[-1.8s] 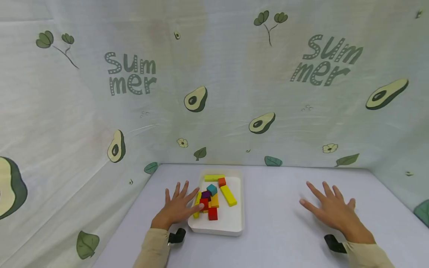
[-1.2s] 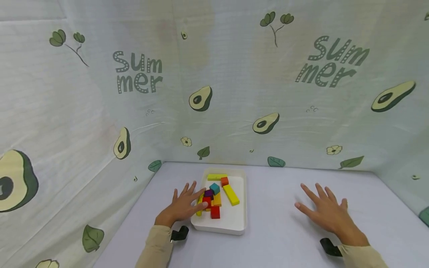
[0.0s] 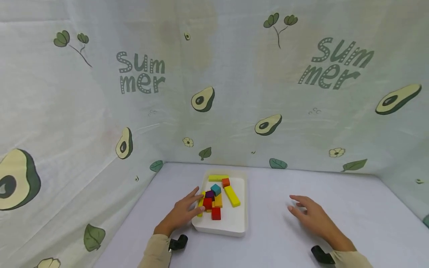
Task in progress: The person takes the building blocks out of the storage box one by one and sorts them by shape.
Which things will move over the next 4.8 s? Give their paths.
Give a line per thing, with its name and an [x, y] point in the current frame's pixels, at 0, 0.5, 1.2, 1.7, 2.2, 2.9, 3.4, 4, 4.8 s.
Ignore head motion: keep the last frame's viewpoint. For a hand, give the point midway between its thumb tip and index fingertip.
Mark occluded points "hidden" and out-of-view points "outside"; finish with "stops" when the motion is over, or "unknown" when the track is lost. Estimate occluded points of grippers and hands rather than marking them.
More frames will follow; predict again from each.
right hand: [292, 205] [287, 202] [273, 193] [261, 186] [252, 181] [242, 175] [234, 177] [230, 181] [229, 184]

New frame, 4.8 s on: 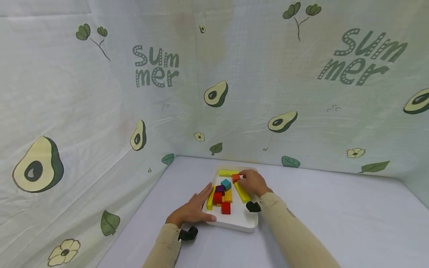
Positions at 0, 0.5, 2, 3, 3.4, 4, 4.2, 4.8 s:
orange cube block: [236, 178] [236, 179] [245, 171] [270, 179] [276, 180] [279, 187] [279, 187] [275, 187]
right hand: [240, 181] [240, 181] [249, 173] [275, 179] [283, 179] [286, 186] [286, 187] [281, 187]

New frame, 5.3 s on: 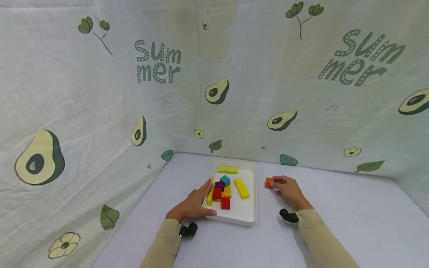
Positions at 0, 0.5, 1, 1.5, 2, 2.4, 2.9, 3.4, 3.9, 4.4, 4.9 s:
teal cube block: [225, 180] [225, 180] [225, 180] [225, 180] [225, 180] [225, 180] [225, 180] [225, 180] [225, 180] [226, 180] [231, 172]
right hand: [275, 183] [274, 183] [277, 174] [262, 173] [249, 172] [242, 172] [233, 176] [228, 178] [227, 181] [227, 184] [232, 175]

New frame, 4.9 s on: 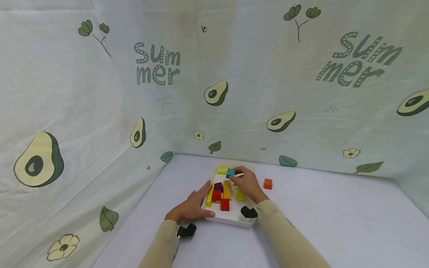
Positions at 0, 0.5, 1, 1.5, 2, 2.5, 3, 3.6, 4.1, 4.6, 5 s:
teal cube block: [231, 173] [238, 174] [247, 175] [257, 176] [262, 174] [267, 175] [279, 176] [287, 178] [286, 181] [279, 184] [277, 184]
right hand: [232, 176] [239, 177] [248, 178] [260, 177] [266, 174] [272, 175] [285, 174] [293, 174] [292, 178] [285, 183] [282, 184]

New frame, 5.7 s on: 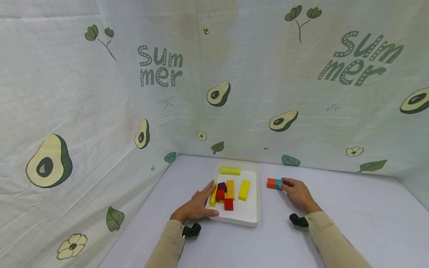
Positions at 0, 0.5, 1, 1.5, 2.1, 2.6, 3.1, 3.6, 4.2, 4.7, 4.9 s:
right hand: [284, 184] [287, 183] [287, 175] [263, 179] [241, 189] [237, 196] [234, 199] [232, 201] [230, 205] stops

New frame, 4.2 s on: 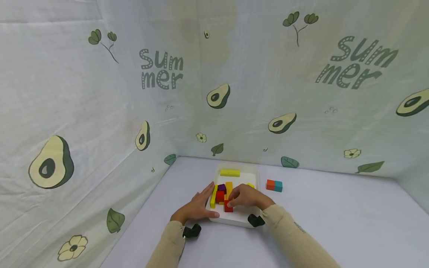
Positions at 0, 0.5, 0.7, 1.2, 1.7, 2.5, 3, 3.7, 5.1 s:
red cube block: [229, 206] [229, 206] [230, 206] [232, 195] [236, 190] [248, 186] [256, 185] [264, 184] [276, 183]
right hand: [229, 207] [230, 207] [231, 207] [233, 197] [237, 192] [250, 185] [259, 184] [268, 182] [280, 181]

